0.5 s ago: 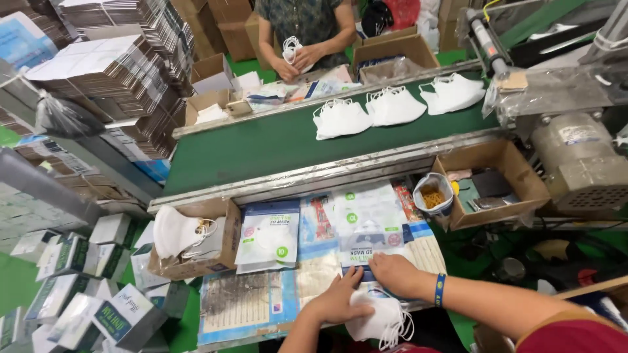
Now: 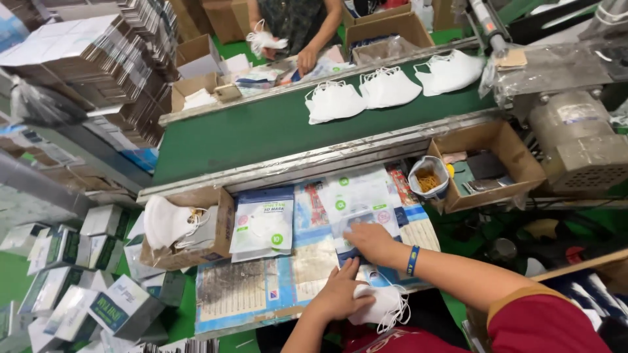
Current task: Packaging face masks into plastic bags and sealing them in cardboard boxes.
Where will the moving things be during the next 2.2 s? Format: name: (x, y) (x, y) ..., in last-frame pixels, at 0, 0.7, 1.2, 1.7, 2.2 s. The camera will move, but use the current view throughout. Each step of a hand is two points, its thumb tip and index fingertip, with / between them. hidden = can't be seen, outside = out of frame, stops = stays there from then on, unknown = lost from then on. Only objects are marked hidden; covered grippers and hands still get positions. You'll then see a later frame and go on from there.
stack of white face masks: (378, 306) (325, 277) hidden hidden hidden
printed plastic mask bag with blue top: (365, 230) (366, 225) (345, 267) (388, 334) (346, 300)
left hand: (373, 303)/(370, 289) (321, 264)/(322, 250) (316, 291)/(331, 282) (370, 350)/(377, 346) (331, 280)/(326, 279)
right hand: (358, 241)/(351, 234) (331, 251)/(331, 241) (328, 308)/(316, 277) (379, 345)/(366, 326) (344, 281)/(339, 277)

